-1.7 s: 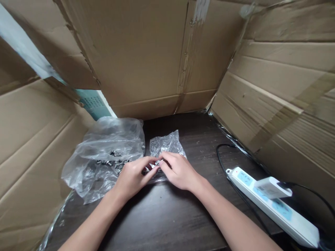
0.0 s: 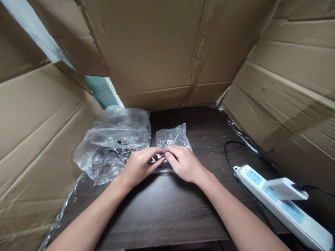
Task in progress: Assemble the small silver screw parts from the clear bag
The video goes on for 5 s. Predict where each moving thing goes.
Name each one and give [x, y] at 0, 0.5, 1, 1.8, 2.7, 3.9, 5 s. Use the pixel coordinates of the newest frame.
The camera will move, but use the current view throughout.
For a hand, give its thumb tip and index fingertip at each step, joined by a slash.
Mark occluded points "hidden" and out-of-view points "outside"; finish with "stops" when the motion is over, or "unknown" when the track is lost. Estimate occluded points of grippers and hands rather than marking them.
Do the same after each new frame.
right hand: [168, 153]/[172, 161] [168, 153]/[171, 162] [168, 153]/[170, 162] [168, 153]/[165, 153] stops

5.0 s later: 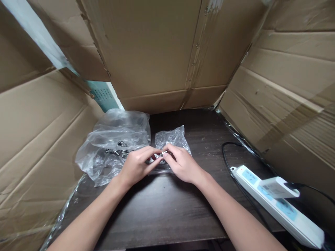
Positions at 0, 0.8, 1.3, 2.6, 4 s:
right hand: [165, 153]/[163, 156] [166, 150]/[168, 159] [165, 152]/[168, 161] [165, 154]/[164, 155] [166, 157]/[163, 153]

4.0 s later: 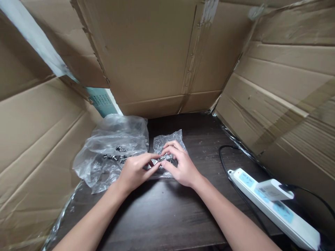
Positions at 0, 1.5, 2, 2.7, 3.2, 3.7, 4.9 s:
right hand: [164, 162]/[161, 158] [164, 155]/[165, 165] [164, 156]/[165, 165] [164, 160]/[165, 166] [163, 159]/[165, 166] [164, 159]/[165, 164] [164, 160]/[162, 162]

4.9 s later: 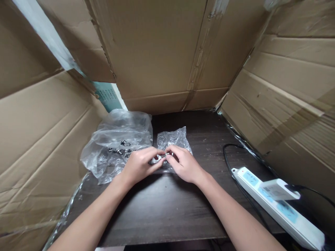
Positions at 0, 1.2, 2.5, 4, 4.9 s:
right hand: [168, 155]/[166, 157] [167, 153]/[170, 162] [166, 154]/[173, 164] [169, 155]/[171, 161] [167, 153]/[170, 161]

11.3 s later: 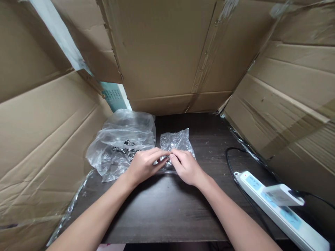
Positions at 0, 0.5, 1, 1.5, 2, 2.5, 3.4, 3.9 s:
right hand: [170, 155]/[175, 163] [170, 155]/[170, 161] [170, 155]/[175, 163] [169, 154]/[173, 163] [170, 153]/[170, 161] [170, 154]/[166, 159] [171, 153]/[173, 162] [170, 154]/[168, 159]

